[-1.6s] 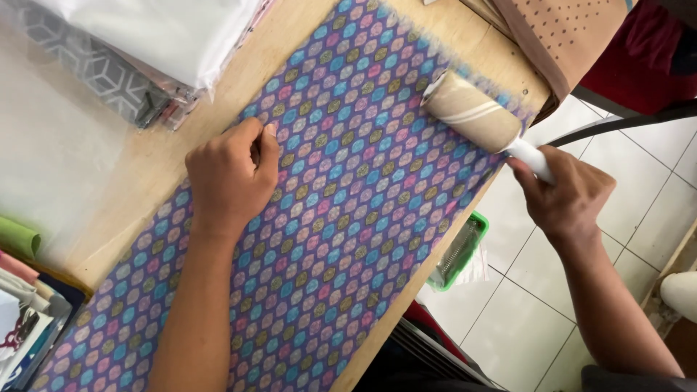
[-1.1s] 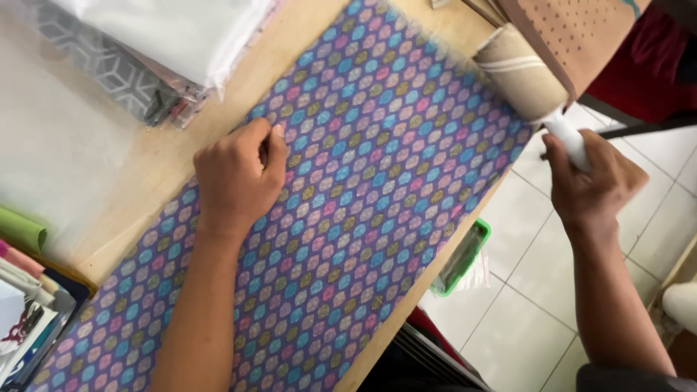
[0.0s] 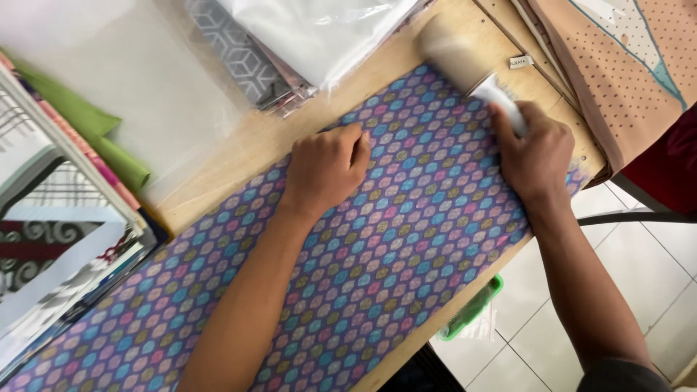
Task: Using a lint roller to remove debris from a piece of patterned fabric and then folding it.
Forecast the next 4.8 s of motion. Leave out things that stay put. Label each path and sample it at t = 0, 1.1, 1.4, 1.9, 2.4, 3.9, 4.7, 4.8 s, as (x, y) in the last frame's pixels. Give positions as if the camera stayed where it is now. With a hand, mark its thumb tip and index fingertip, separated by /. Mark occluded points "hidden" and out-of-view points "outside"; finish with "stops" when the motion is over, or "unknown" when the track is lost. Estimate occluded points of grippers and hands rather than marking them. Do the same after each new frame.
lint roller with white handle: (463, 65) (151, 383) outside (204, 314) (136, 355) outside outside outside
left hand: (364, 136)/(350, 158) outside outside (226, 369)/(193, 367) outside outside outside outside
right hand: (493, 109)/(507, 109) outside (249, 184)/(289, 209) (281, 172)/(307, 191) (278, 173)/(297, 192) (146, 307)/(139, 302) (149, 238)/(155, 242) (154, 219)/(165, 228)

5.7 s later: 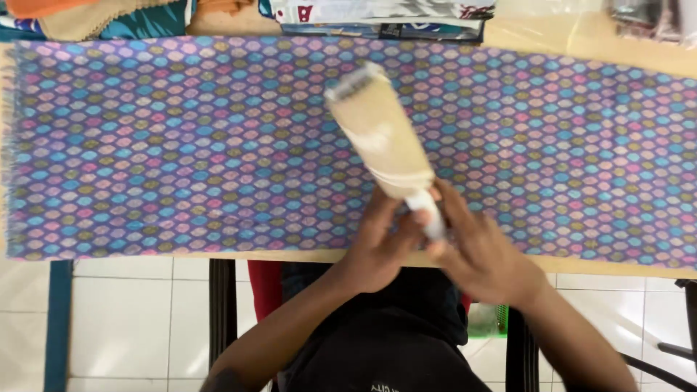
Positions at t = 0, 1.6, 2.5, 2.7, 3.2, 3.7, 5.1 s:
lint roller with white handle: (388, 145) (425, 146) (438, 220) (434, 185) (435, 221) (449, 212) (295, 187)
right hand: (429, 244)/(428, 179) (486, 120)/(508, 157) (475, 159)/(496, 179) (483, 143)/(499, 172) (466, 155)/(489, 177) (488, 139)/(483, 165) (426, 189)/(431, 196)

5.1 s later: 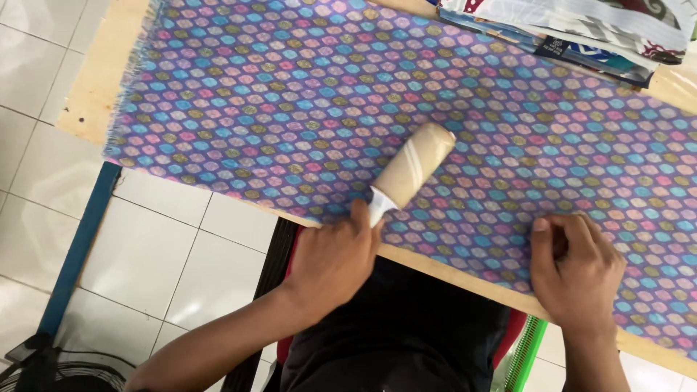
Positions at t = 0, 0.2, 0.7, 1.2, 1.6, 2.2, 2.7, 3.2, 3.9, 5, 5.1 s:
lint roller with white handle: (407, 174) (325, 122) (333, 183) (295, 164) (274, 167) (182, 162) (218, 153) (316, 214) (300, 205) (160, 151) (100, 146)
left hand: (381, 223)/(357, 219) (324, 190)/(298, 181) (305, 236)/(279, 234) (286, 225)/(260, 231) (266, 226)/(239, 232) (204, 229)/(179, 236) (233, 229)/(208, 231) (279, 263)/(252, 270) (274, 268)/(250, 277) (169, 215)/(130, 218) (135, 209)/(98, 217)

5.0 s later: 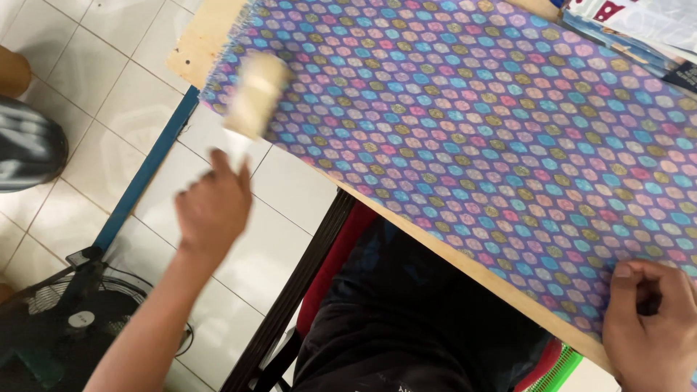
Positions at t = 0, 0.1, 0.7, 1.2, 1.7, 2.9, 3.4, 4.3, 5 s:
lint roller with white handle: (253, 103) (205, 87) (264, 96) (273, 112) (206, 101) (217, 120) (318, 62) (268, 18) (182, 67)
left hand: (247, 165)/(214, 160) (219, 152)/(188, 152) (246, 159)/(217, 160) (251, 165)/(223, 169) (212, 162)/(175, 164) (205, 176)/(175, 194) (290, 114)/(258, 104) (270, 83)/(231, 67) (192, 131)/(161, 137)

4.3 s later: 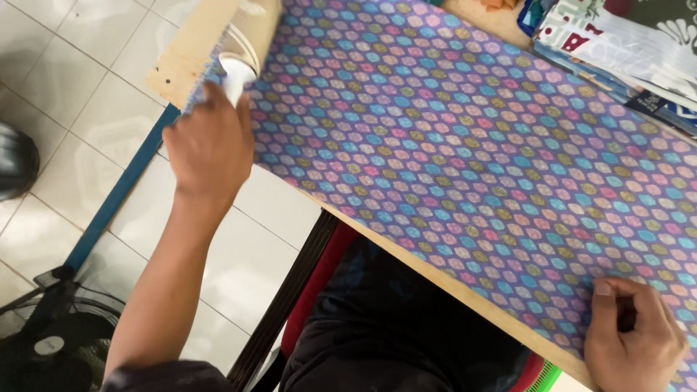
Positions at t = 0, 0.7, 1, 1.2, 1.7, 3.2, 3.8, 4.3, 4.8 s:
lint roller with white handle: (249, 38) (160, 85) (212, 118) (207, 112) (227, 112) (224, 146) (179, 130) (189, 134) (215, 134)
left hand: (252, 102)/(211, 86) (170, 149)/(137, 156) (199, 172)/(165, 172) (194, 167)/(161, 180) (208, 164)/(173, 159) (210, 203)/(175, 218) (178, 191)/(137, 197) (185, 194)/(145, 207) (208, 194)/(174, 211)

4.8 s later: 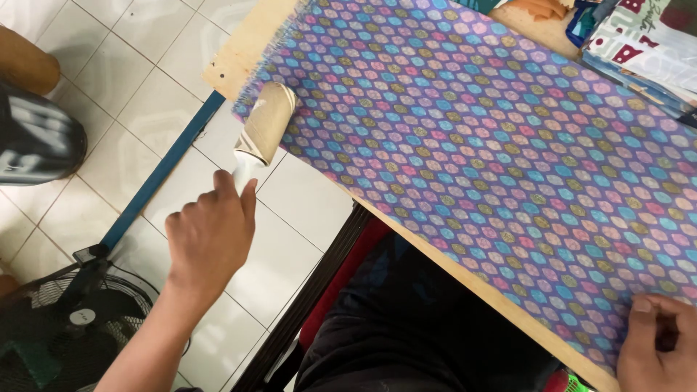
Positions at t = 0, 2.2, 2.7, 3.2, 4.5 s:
lint roller with white handle: (262, 131) (256, 94) (286, 87) (269, 70) outside
left hand: (251, 186)/(219, 199) (242, 153)/(214, 150) (263, 145)/(239, 144) (268, 139)/(267, 161) outside

